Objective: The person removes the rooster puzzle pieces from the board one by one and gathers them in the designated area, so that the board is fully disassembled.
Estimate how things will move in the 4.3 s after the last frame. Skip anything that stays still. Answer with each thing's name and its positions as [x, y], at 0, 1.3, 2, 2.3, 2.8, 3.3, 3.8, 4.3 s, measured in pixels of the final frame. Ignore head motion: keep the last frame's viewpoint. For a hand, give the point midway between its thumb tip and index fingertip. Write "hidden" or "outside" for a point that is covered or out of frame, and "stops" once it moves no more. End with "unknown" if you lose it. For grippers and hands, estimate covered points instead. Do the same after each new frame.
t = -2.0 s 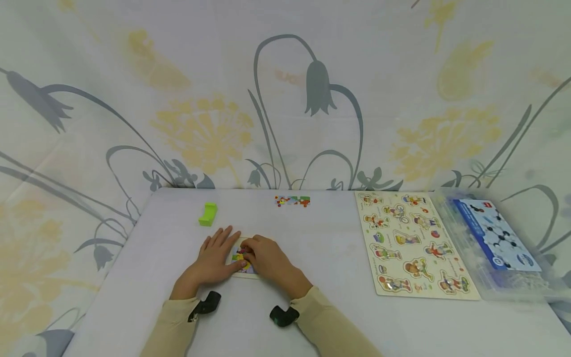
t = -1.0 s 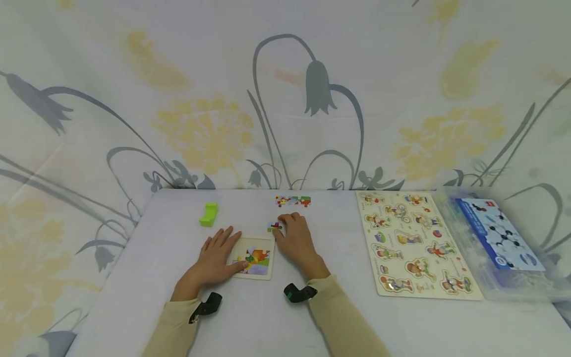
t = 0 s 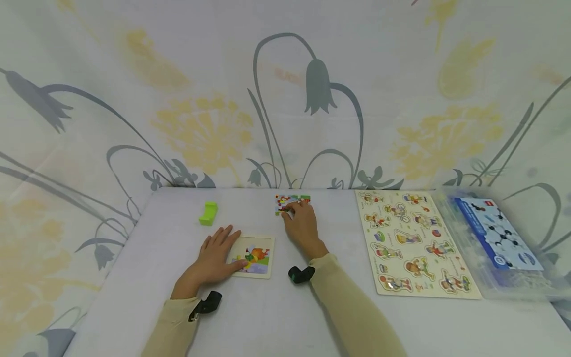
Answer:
green and orange center puzzle piece: [250, 256] [250, 256] [250, 256] [250, 256] [251, 257] [251, 256] [258, 246] [293, 228]
right hand: [286, 211] [287, 213] [283, 217] [264, 236] [254, 253] [254, 253] [263, 242] [295, 225]

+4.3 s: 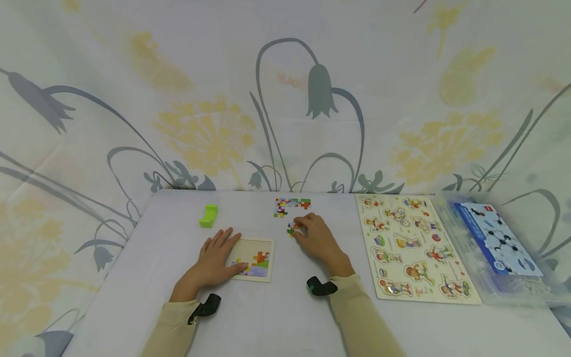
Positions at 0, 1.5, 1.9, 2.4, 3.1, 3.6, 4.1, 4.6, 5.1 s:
green and orange center puzzle piece: [293, 231] [294, 219] [293, 215] stops
right hand: [295, 227] [295, 218] [294, 214] [294, 213] [293, 216] [273, 238] [261, 260] stops

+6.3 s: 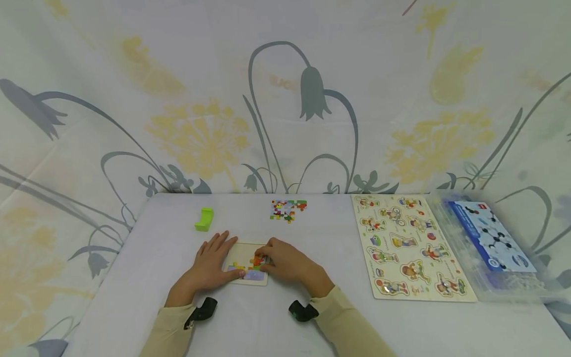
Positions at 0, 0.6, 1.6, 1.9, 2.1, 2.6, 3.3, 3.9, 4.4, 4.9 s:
orange rooster-tail puzzle piece: [258, 261] [264, 251] [303, 224] [303, 221] [302, 219] stops
right hand: [261, 262] [269, 251] [309, 222] [309, 220] [308, 218] [307, 216] [307, 214] [307, 215] [308, 215] [298, 217]

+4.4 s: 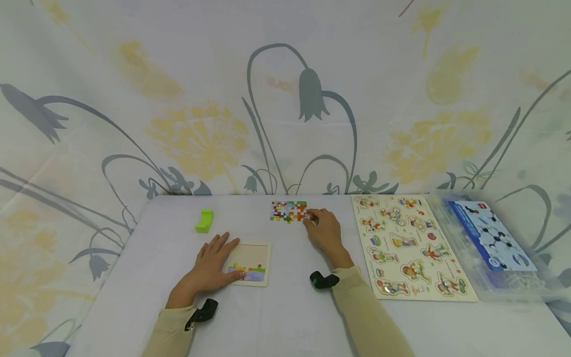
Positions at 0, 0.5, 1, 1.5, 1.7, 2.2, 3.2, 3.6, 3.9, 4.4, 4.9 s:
purple and yellow corner puzzle piece: [235, 269] [235, 269] [235, 269] [234, 271] [234, 271] [233, 271] [234, 271] [257, 241] [272, 233] stops
right hand: [308, 216] [298, 218] [240, 261] [237, 269] [237, 270] [239, 270] [238, 271] [260, 240] [276, 231] stops

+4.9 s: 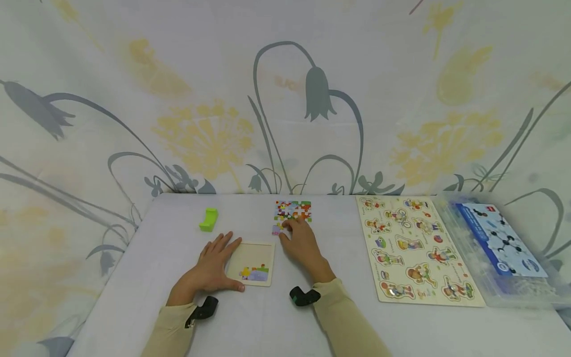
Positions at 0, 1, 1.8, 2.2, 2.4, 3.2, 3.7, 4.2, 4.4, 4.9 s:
yellow chick puzzle piece: [248, 274] [248, 274] [248, 274] [248, 274] [247, 273] [247, 274] [246, 273] [281, 239] [292, 233] [293, 230]
right hand: [284, 230] [285, 229] [278, 232] [257, 261] [254, 267] [255, 274] [252, 273] [285, 240] [296, 234] [299, 231]

